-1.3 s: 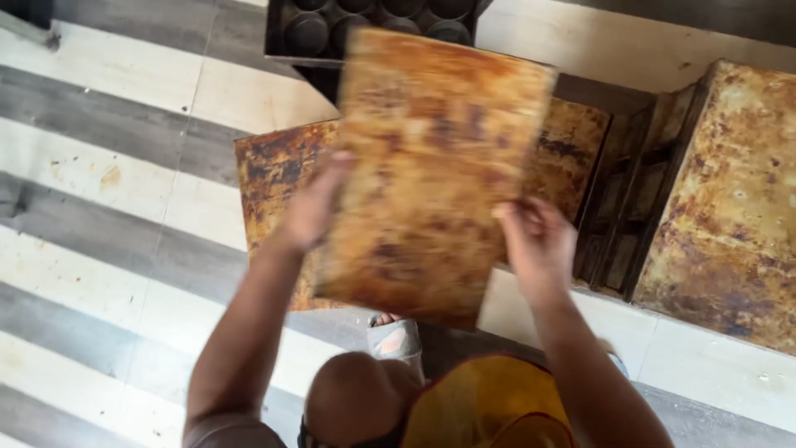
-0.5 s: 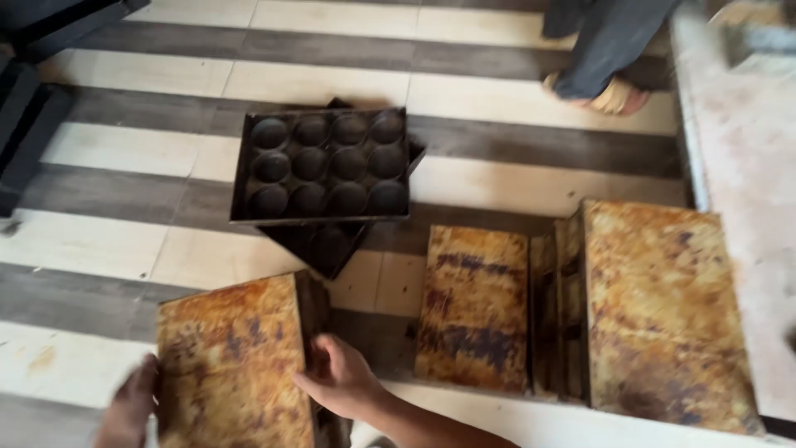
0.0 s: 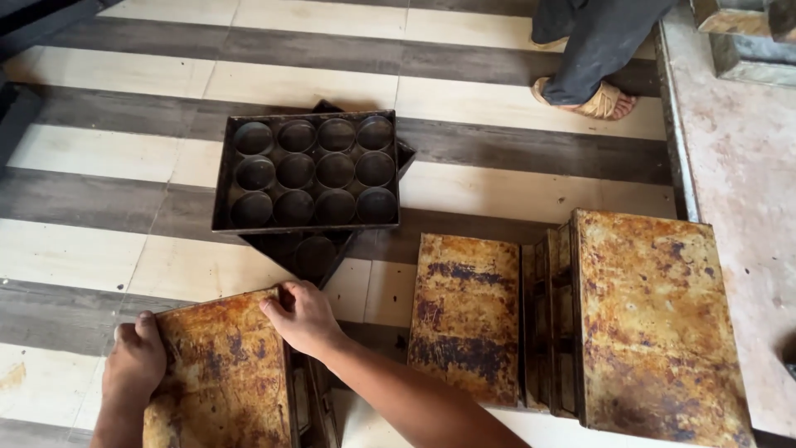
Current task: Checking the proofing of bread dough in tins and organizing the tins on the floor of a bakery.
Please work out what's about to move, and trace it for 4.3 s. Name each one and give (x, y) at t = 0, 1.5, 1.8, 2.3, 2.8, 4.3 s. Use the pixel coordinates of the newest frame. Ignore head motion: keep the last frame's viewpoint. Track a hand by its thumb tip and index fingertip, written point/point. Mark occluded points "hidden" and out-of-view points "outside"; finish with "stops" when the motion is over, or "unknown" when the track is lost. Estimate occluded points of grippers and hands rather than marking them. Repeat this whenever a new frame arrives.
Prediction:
loaf tin set with rusty scratched lid: (219, 377) (261, 406) stops
rusty metal lid with dark bands: (466, 317) (480, 322) (482, 322) (473, 329) (470, 328) (416, 320)
left hand: (144, 313)/(133, 334) (421, 311)/(403, 323) (432, 320)/(405, 313) (436, 337)/(416, 330) (427, 334)/(402, 328) (383, 302)/(370, 271)
right hand: (262, 305)/(276, 300) (489, 393)/(496, 371) (491, 394)/(517, 364) (485, 365)/(494, 372) (487, 363)/(497, 361) (470, 367)/(466, 364)

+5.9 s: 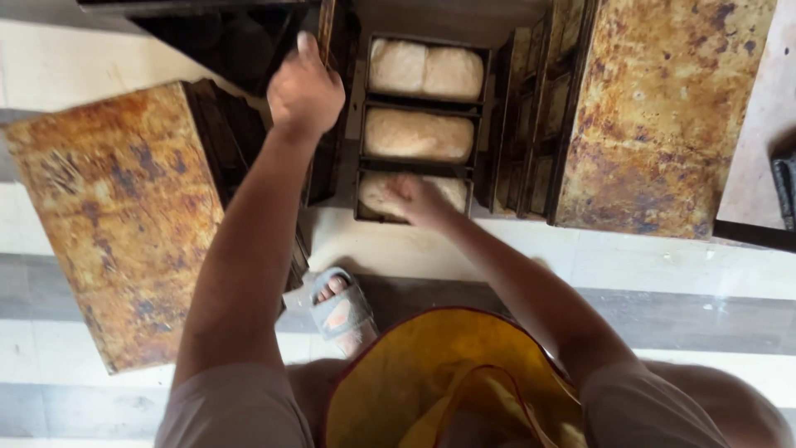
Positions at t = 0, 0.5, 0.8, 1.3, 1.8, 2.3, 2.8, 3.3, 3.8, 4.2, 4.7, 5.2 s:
rusty metal lid with dark bands: (330, 100) (324, 100) (323, 108) (323, 108) (325, 110) (323, 118) (321, 113) (321, 112) (321, 114) (323, 114) stops
left hand: (328, 74)/(298, 31) (323, 65)/(293, 25) (323, 66)/(293, 27) (323, 70)/(293, 32) (326, 71)/(300, 34) (329, 66)/(306, 53) (327, 69)/(302, 37) (326, 68)/(302, 32) (328, 67)/(309, 52) (326, 66)/(309, 45) (324, 68)/(296, 30) (327, 74)/(302, 40)
right hand: (385, 194)/(390, 200) (434, 143)/(430, 149) (412, 79)/(405, 94) (371, 121)/(375, 121) (405, 109)/(412, 114) (441, 88)/(439, 97) (366, 171)/(367, 139) (386, 143)/(389, 139) (386, 34)/(400, 26) (374, 91)/(383, 53) (409, 90)/(433, 54) (405, 95)/(427, 61)

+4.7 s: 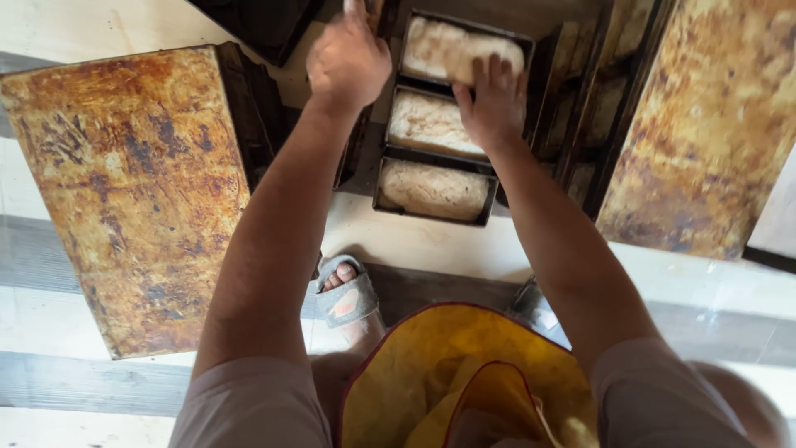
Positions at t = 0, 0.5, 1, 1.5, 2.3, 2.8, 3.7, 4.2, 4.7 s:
rusty metal lid with dark bands: (367, 90) (370, 94) (363, 96) (366, 97) (371, 91) (393, 91) (449, 97) (440, 114) (459, 114)
three-loaf tin set with dough: (448, 121) (448, 121) (448, 121) (448, 121) (448, 121) (448, 121) (448, 121) (448, 121) (431, 216)
left hand: (374, 42)/outside (376, 48)/(353, 7) (377, 42)/(355, 15) (381, 39)/(361, 28) (379, 46)/outside (398, 71)/outside (463, 88)/(467, 27) (502, 133)/(511, 87) (453, 104)/(396, 66)
right hand: (459, 76)/(488, 39) (454, 81)/(480, 47) (473, 82)/(497, 51) (469, 83)/(488, 56) (447, 130)/(459, 109) (479, 154)/(503, 136) (491, 133)/(512, 120) (513, 157)/(491, 154) (496, 159)/(501, 155)

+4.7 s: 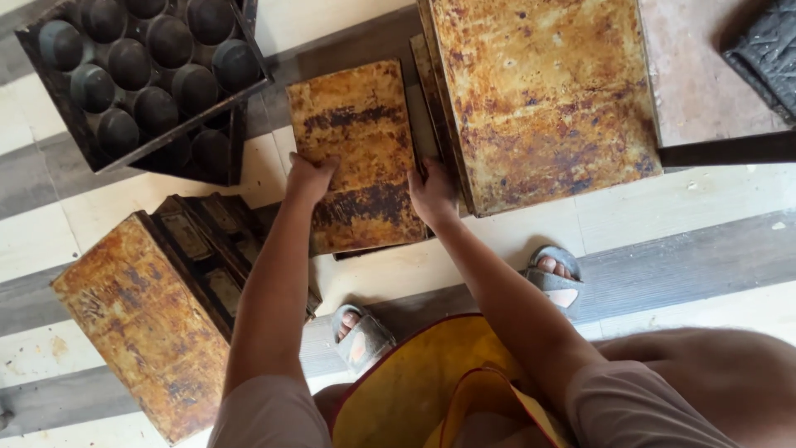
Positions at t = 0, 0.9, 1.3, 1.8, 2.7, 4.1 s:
rusty metal lid with dark bands: (356, 157) (360, 175) (271, 185) (7, 401) (78, 393) (114, 403)
three-loaf tin set with dough: (379, 251) hidden hidden hidden (172, 340) (165, 328)
golden mottled metal lid: (547, 100) (547, 100) (547, 100) (547, 100) (547, 100) (551, 70)
left hand: (339, 155)/(291, 154) (332, 190)/(308, 195) (238, 189)/(186, 197) outside (45, 398)/outside (535, 72)/(507, 45)
right hand: (411, 171)/(420, 162) (406, 188)/(417, 187) (336, 184)/(341, 180) (105, 397)/(114, 384) (314, 274)/(306, 237) (618, 37)/(619, 28)

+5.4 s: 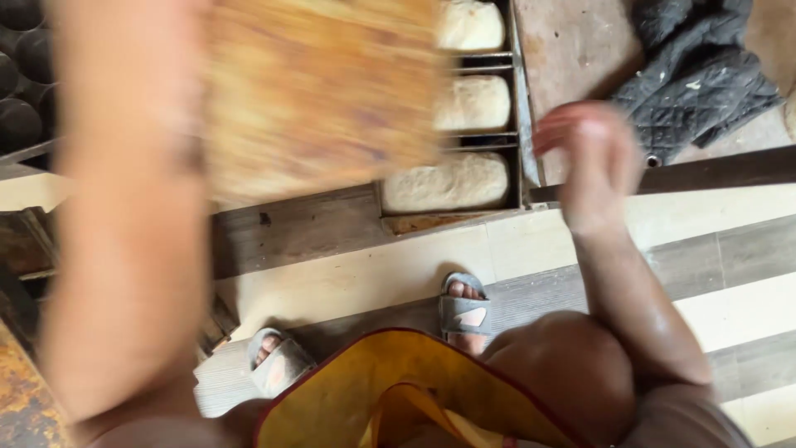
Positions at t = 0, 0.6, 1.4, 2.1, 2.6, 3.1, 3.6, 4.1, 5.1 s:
golden mottled metal lid: (321, 93) (280, 114) (289, 115) (285, 121) (286, 113) (281, 118) (282, 117) (279, 104) (276, 112)
left hand: outside (285, 130)/(273, 121) (293, 143)/(283, 134) (287, 142)/(275, 136) (288, 143)/(280, 130) (286, 141)/(275, 135) (284, 139)/(274, 134) (280, 130)/(266, 128) (280, 130)/(270, 126)
right hand: (581, 123)/(552, 116) (408, 147)/(422, 172) (403, 158)/(414, 181) (464, 135)/(471, 159) (472, 122)/(483, 148) (405, 33)/(422, 68) (401, 71)/(421, 106) (455, 32)/(456, 57) (398, 141)/(389, 91)

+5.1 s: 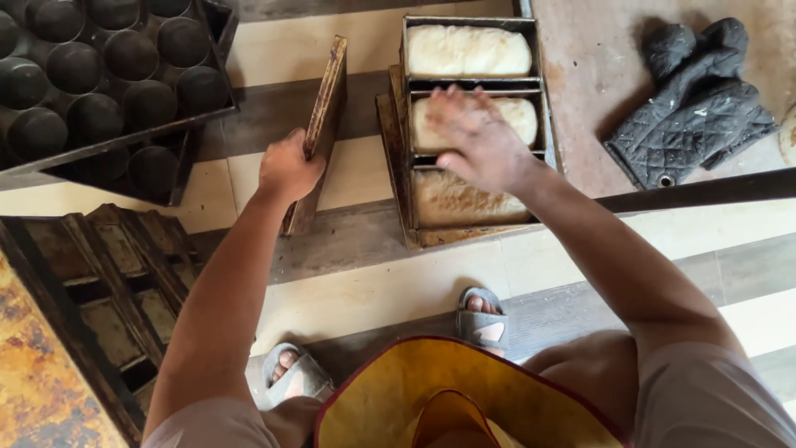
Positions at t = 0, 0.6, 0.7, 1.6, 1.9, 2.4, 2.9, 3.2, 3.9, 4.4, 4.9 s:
right hand: (437, 165)/(431, 119) (452, 159)/(455, 117) (471, 163)/(476, 128) (574, 31)/outside (455, 51)/(462, 13) (409, 67)/(419, 38) (440, 66)/(456, 12) (457, 69)/(470, 45) (448, 12)/(452, 10) outside (501, 34)/(505, 41)

